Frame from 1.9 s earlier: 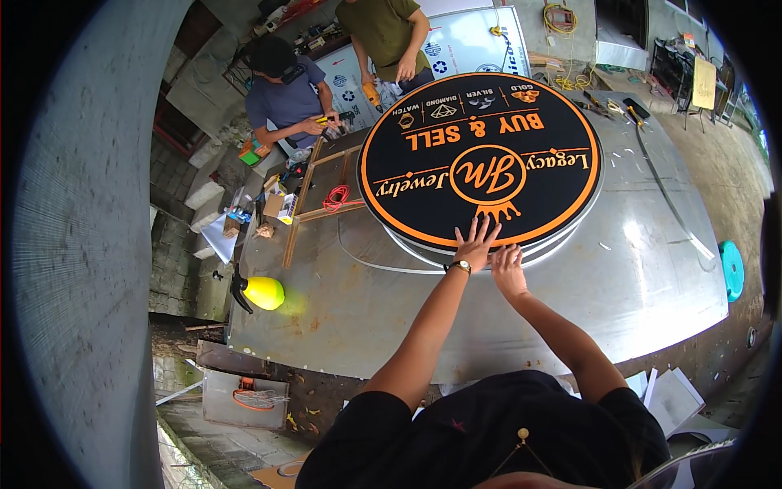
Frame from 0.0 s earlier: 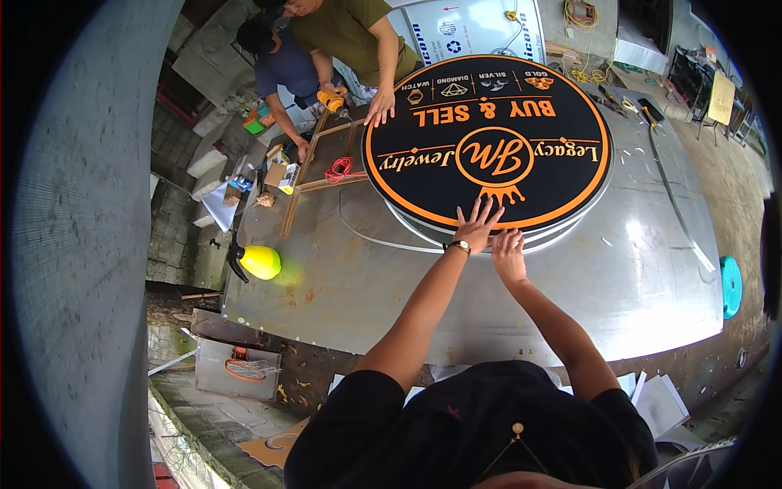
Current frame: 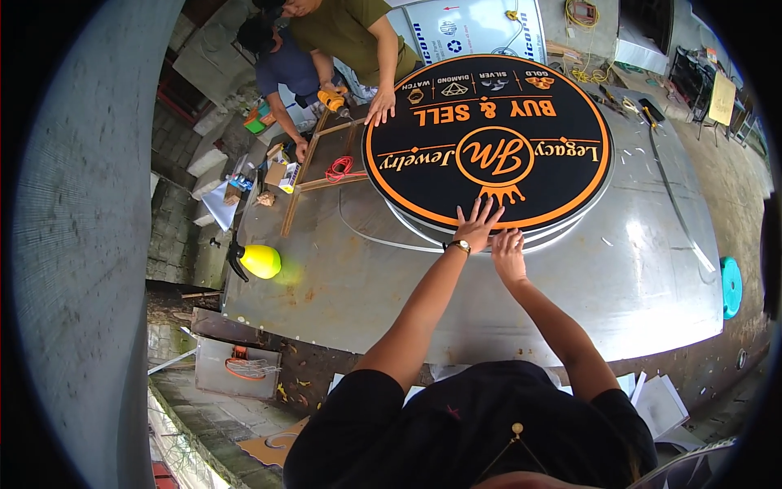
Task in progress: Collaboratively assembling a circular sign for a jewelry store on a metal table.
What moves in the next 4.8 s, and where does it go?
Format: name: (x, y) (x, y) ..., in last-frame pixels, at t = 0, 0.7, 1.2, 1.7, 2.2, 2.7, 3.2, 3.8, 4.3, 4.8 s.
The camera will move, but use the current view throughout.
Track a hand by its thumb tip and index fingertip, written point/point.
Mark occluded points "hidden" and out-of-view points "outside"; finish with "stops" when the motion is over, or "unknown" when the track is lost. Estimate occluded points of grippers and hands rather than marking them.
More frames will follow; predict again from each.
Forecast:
right hand: (501, 243)/(507, 229) (508, 244)/(506, 229) (512, 250)/(508, 231) (506, 256)/(505, 235) (503, 253)/(501, 247) (499, 250)/(495, 245) (504, 252)/(503, 246) stops

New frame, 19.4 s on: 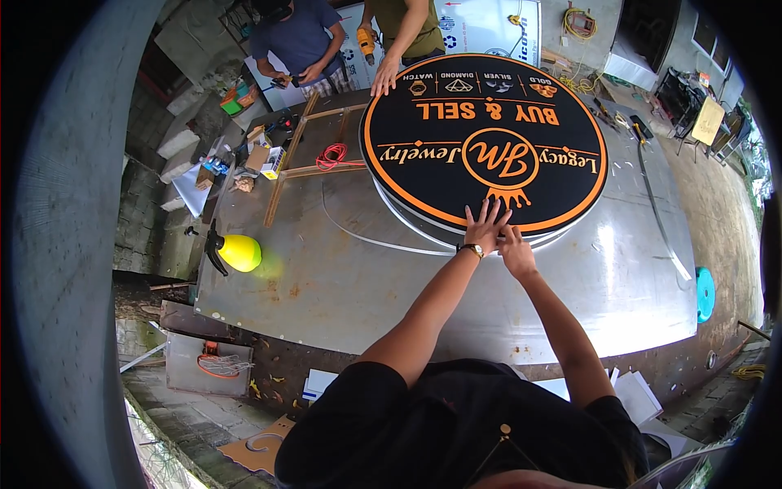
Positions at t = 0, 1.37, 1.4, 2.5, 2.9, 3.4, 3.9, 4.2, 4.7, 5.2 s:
round black and orange jewelry sign: (485, 144) (485, 144) (485, 144) (487, 144) (486, 143) (489, 144) (492, 144) (495, 145) (501, 149) (502, 149)

